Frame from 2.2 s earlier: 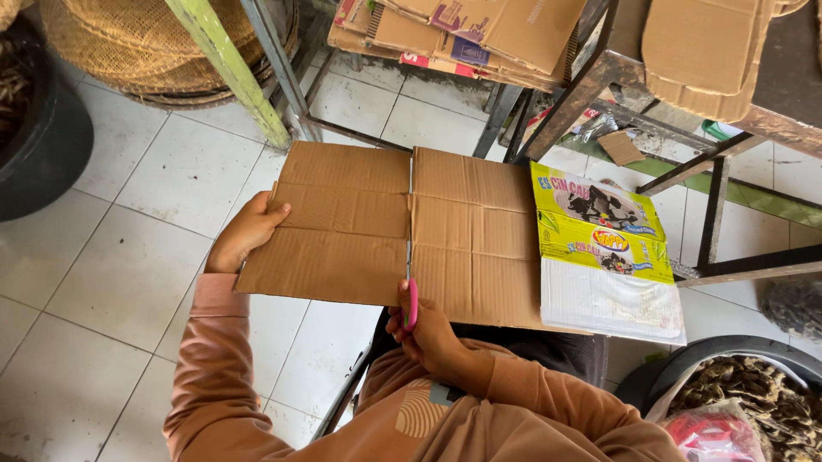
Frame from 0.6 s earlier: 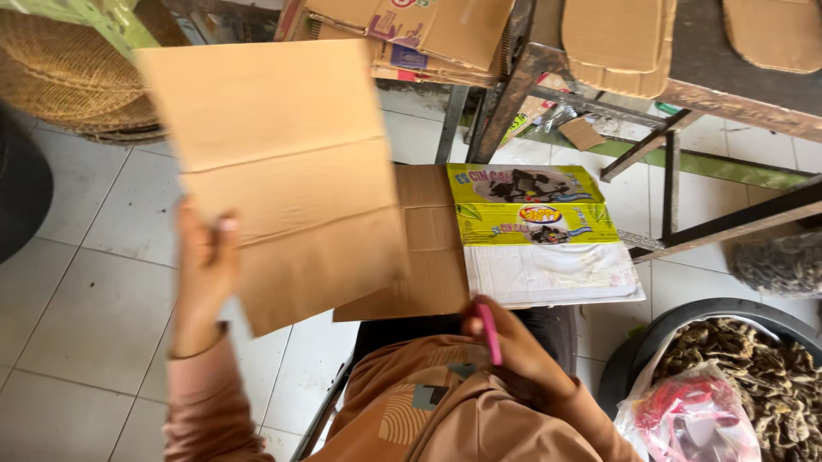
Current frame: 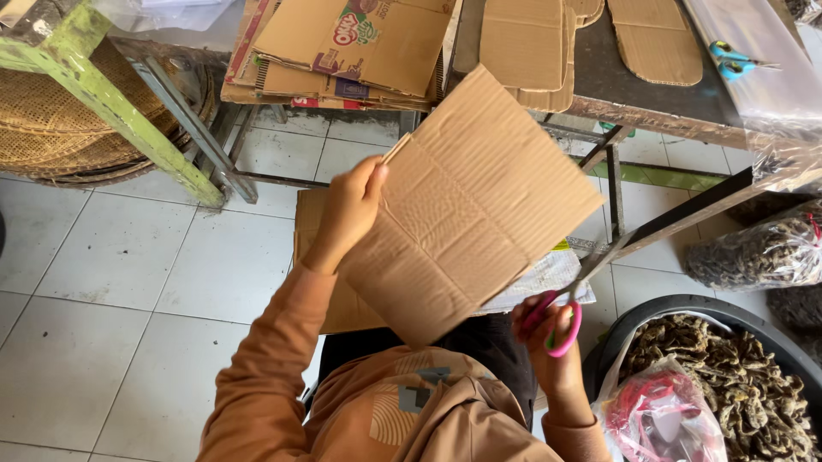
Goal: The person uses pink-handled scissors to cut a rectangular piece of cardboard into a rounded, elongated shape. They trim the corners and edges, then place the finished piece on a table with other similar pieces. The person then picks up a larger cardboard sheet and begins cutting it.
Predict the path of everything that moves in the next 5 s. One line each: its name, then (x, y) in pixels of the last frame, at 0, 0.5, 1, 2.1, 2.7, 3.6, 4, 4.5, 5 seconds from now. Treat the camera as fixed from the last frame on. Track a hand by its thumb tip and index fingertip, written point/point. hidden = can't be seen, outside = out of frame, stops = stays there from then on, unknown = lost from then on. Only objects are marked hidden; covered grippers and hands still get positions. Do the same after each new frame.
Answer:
pink-handled scissors: (572, 290) (510, 344) (502, 327) (506, 329) (511, 327) (506, 325) stops
rectangular brown cardboard piece: (462, 205) (444, 166) (468, 193) (480, 184) (494, 175) (486, 179) (484, 183) (486, 204) (493, 219)
left hand: (386, 168)/(385, 159) (408, 75)/(395, 93) (448, 99)/(427, 118) (467, 81)/(454, 98) (477, 72)/(458, 93) (471, 80)/(459, 94) (471, 89)/(461, 103) (478, 110)/(465, 121) (497, 131)/(482, 139)
right hand: (564, 311)/(529, 302) (503, 378)/(493, 352) (500, 363)/(487, 357) (511, 367)/(489, 355) (523, 363)/(491, 351) (507, 358)/(490, 356) (500, 351)/(487, 354) (491, 350)/(494, 365) (487, 351)/(483, 357)

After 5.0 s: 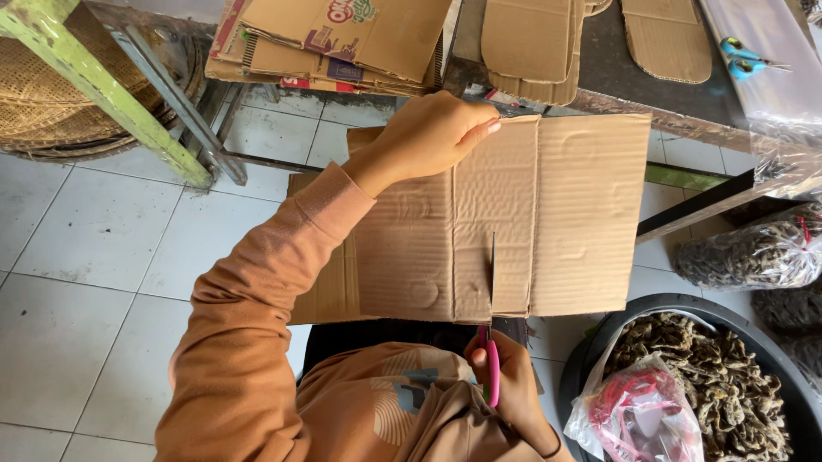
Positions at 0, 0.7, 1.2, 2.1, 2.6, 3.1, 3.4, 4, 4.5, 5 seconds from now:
pink-handled scissors: (491, 329) (489, 328) (491, 320) (475, 328) (501, 312) (495, 293) (507, 295) (507, 293) (498, 294) (486, 301)
rectangular brown cardboard piece: (488, 218) (480, 232) (482, 255) (474, 205) (468, 170) (471, 247) (474, 263) (469, 271) (457, 273) (442, 277)
left hand: (496, 126)/(481, 134) (496, 139)/(486, 148) (497, 157)/(483, 164) (460, 123)/(455, 125) (483, 87)/(473, 85) (511, 175)/(509, 173) (523, 163)/(531, 153) (498, 174)/(462, 184) (495, 187)/(468, 189) (478, 191)/(457, 197)
right hand: (474, 352)/(471, 356) (482, 350)/(464, 351) (485, 340)/(484, 368) (489, 363)/(454, 351) (523, 345)/(480, 343) (510, 318)/(473, 316) (512, 331)/(478, 290) (501, 311)/(497, 328) (488, 309)/(484, 321) (477, 313)/(476, 335)

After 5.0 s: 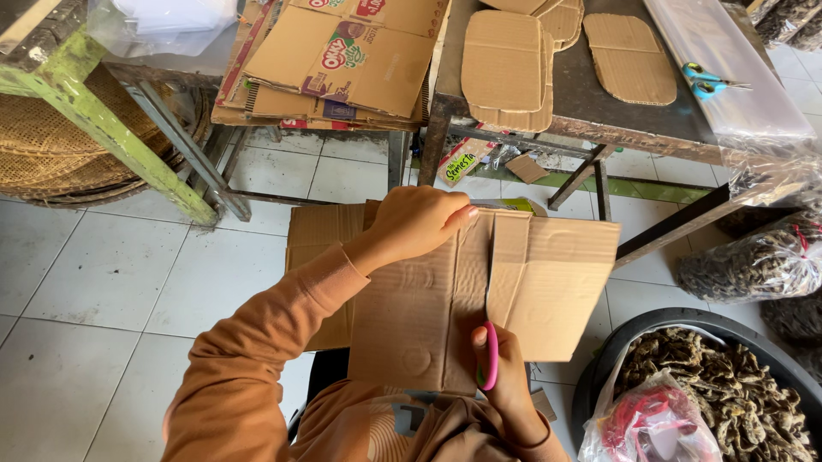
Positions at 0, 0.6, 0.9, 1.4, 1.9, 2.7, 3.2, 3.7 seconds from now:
pink-handled scissors: (488, 318) (457, 298) (457, 291) (575, 293) (550, 309) (356, 329) (469, 282) (601, 330)
rectangular brown cardboard piece: (443, 298) (406, 322) (395, 325) (516, 240) (488, 224) (493, 227) (451, 220) (497, 242)
brown cardboard offcut: hidden (500, 301) (506, 333) stops
left hand: (473, 213)/(452, 219) (436, 243)/(421, 248) (440, 244)/(423, 249) (403, 235)/(349, 205) (461, 283)/(466, 273) (425, 344)/(418, 377) (443, 273)/(444, 298) (476, 310)/(472, 300)
right hand: (480, 331)/(481, 353) (451, 305)/(452, 338) (452, 298)/(450, 326) (531, 291)/(545, 300) (529, 295)/(534, 301) (469, 291)/(486, 299) (507, 290)/(530, 324) (580, 345)/(562, 324)

